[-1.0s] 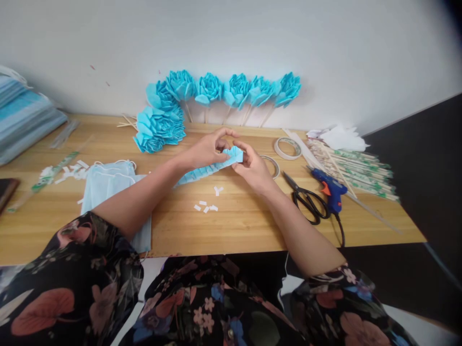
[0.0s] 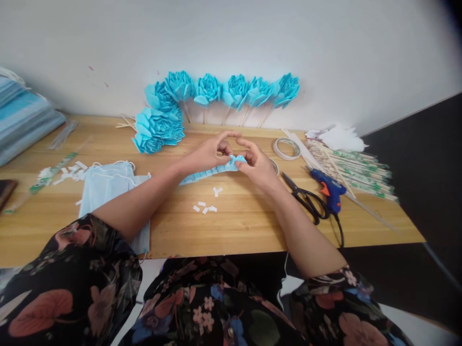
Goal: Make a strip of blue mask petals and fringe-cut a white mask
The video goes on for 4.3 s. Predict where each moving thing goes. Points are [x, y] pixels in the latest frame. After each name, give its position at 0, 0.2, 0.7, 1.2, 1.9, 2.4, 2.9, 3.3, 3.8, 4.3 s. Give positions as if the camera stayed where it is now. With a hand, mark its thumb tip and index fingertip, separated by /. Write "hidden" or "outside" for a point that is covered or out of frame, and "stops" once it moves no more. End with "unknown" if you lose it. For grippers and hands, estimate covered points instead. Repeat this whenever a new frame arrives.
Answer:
strip of blue mask petals: [209, 172] [211, 171] [206, 171] [206, 172] [205, 166] [204, 159] stops
left hand: [233, 162]/[241, 137] [233, 163]/[242, 140] [212, 121]/[224, 101] [164, 181]/[169, 167] [174, 176]/[179, 161] [152, 180]/[155, 170] [135, 208]/[137, 201] [147, 157]/[153, 153] [159, 157]/[166, 158] [171, 154]/[173, 156]
right hand: [233, 162]/[236, 141] [238, 157]/[238, 140] [245, 156]/[242, 142] [249, 152]/[244, 136] [235, 170]/[225, 148] [234, 160]/[228, 144] [212, 185]/[204, 179] [213, 183]/[206, 180] [213, 184]/[207, 184] [214, 184]/[207, 184]

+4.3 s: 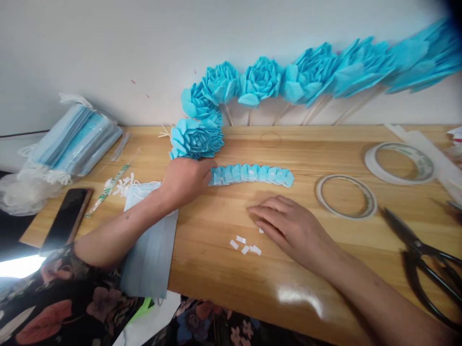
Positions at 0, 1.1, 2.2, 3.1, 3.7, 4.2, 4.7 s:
left hand: [206, 170]/[209, 168] [235, 158]/[238, 155] [257, 161]/[261, 164] [258, 185]/[264, 181] [268, 191]/[265, 191] [270, 186]/[279, 179] [272, 194]/[271, 192]
right hand: [258, 218]/[247, 215] [256, 219]/[249, 217] [265, 210]/[250, 201] [308, 172]/[285, 149] [315, 180]/[290, 153] [314, 180]/[291, 161] [329, 173]/[305, 150]

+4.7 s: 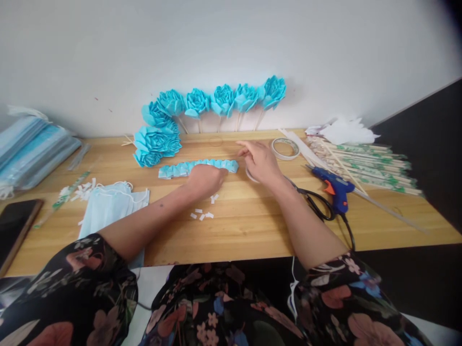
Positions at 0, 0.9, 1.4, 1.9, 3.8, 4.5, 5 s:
small stack of pale blue masks: [114, 217] [114, 217] [114, 217] [114, 217] [114, 217] [105, 227] [108, 222]
left hand: [219, 175]/[221, 177] [223, 175]/[228, 172] [222, 176]/[227, 176] [190, 209]/[201, 206] [64, 184]/[70, 179] [96, 226]/[89, 236] [93, 213]/[95, 215]
right hand: [248, 155]/[234, 143] [241, 160]/[231, 152] [241, 160]/[231, 156] [232, 156]/[224, 149] [206, 261]/[196, 268] [190, 264]/[182, 265] [164, 217]/[164, 171]

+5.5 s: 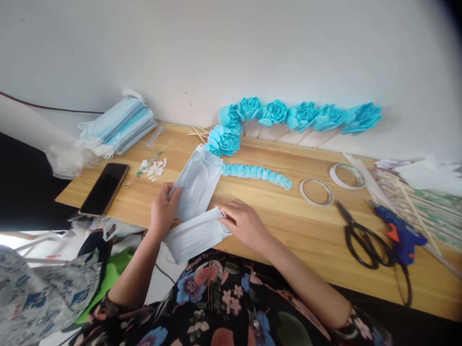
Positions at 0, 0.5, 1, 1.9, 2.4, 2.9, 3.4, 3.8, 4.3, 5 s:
strip of blue mask petals: [257, 172] [257, 172] [257, 172] [257, 172] [255, 171] [278, 149] [280, 148] [294, 150] stops
small stack of pale blue masks: [195, 207] [231, 217] [280, 230] [267, 235] [266, 243] [267, 241] [267, 241] [281, 209] [254, 187] [246, 200]
chopstick in green-printed clear wrapper: [144, 167] [144, 167] [147, 160] [168, 176] [161, 178] stops
left hand: [178, 189]/[177, 189] [194, 206]/[201, 207] [146, 153]/[152, 150] [183, 179]/[187, 168] [251, 193]/[258, 190] [277, 167]/[280, 167] [294, 173]/[299, 173] [280, 192]/[285, 177] [244, 169]/[250, 155] [268, 166]/[264, 166]
right hand: [219, 217]/[216, 210] [252, 200]/[250, 199] [302, 224]/[303, 221] [295, 230]/[291, 228] [294, 232]/[291, 233] [295, 233]/[290, 233] [296, 233]/[290, 233] [310, 197]/[304, 195] [281, 166]/[276, 165] [276, 171]/[272, 162]

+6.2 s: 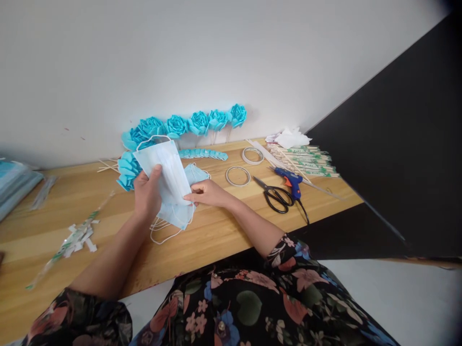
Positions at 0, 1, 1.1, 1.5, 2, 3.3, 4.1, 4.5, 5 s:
single white face mask: [167, 181] [190, 182] [192, 184] [191, 186] [189, 187] [189, 188] [151, 304] [209, 203] [186, 224]
left hand: [162, 165]/[163, 163] [193, 188]/[190, 183] [195, 191]/[191, 189] [194, 191]/[189, 190] [189, 186]/[186, 188] [191, 195]/[180, 202] [114, 308]/[128, 304] [46, 334]/[60, 323] [40, 283]/[33, 291]
right hand: [182, 199]/[197, 201] [205, 163]/[204, 176] [204, 164]/[205, 177] [214, 158]/[212, 173] [200, 177]/[206, 188] [182, 195]/[205, 201] [122, 322]/[155, 299] [200, 187]/[209, 197] [181, 221]/[194, 221]

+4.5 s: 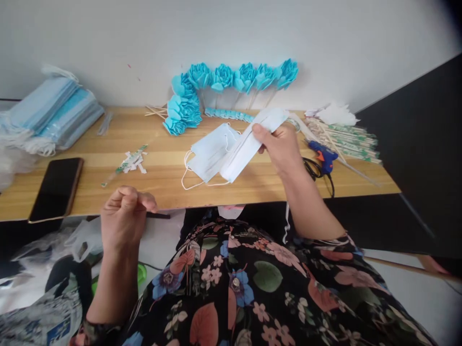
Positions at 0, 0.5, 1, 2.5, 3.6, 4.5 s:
single white face mask: [252, 144] [228, 158] [214, 165] [216, 151] [229, 114] [227, 121]
black scissors: [313, 168] [313, 168] [313, 168] [304, 161] hidden [271, 132]
left hand: [137, 192]/[137, 198] [119, 175]/[115, 179] [188, 155]/[197, 146] [224, 141]/[217, 147] [236, 102]/[230, 113] [239, 115]/[229, 127]
right hand: [250, 123]/[251, 140] [227, 152]/[234, 159] [224, 152]/[221, 149] [307, 167]/[309, 155] unknown

